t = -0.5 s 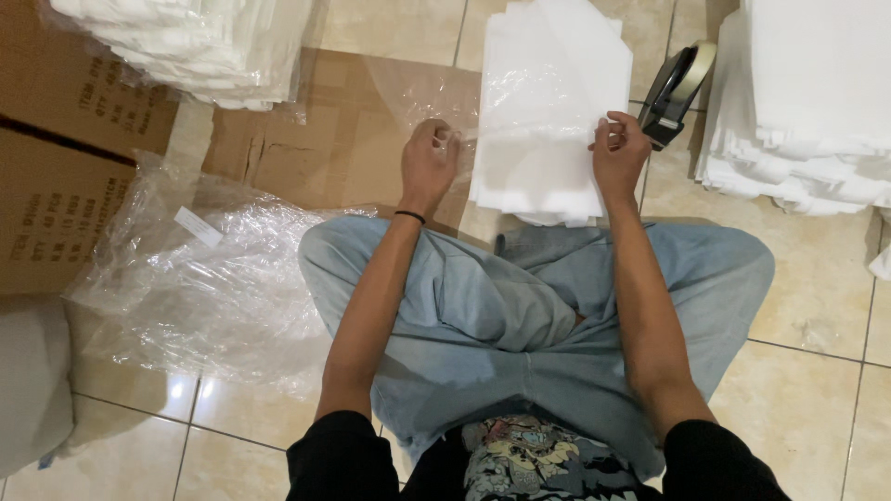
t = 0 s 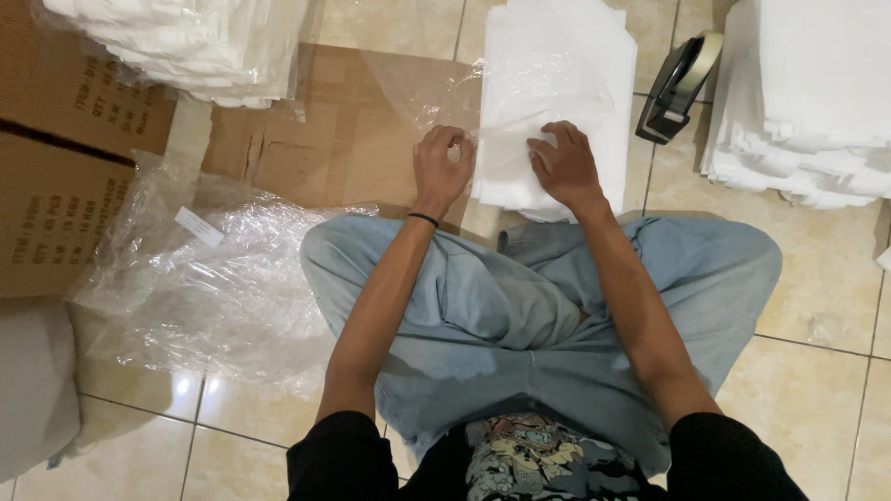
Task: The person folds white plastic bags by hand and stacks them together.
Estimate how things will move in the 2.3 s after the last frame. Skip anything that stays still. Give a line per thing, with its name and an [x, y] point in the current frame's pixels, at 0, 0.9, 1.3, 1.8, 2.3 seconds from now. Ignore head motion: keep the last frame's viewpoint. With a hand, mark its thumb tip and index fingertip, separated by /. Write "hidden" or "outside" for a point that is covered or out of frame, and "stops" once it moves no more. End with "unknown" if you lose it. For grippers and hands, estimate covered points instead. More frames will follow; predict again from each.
clear plastic bag: [480, 95] [470, 95] [469, 95] [464, 97] [461, 98]
left hand: [465, 139]/[464, 139] [500, 153]/[493, 123] [504, 156]/[489, 122] [501, 153]/[481, 120] [500, 154]/[481, 121]
right hand: [533, 157]/[533, 146] [532, 173]/[542, 166] [513, 186]/[518, 174] [505, 196]/[510, 188] [491, 208]/[494, 200]

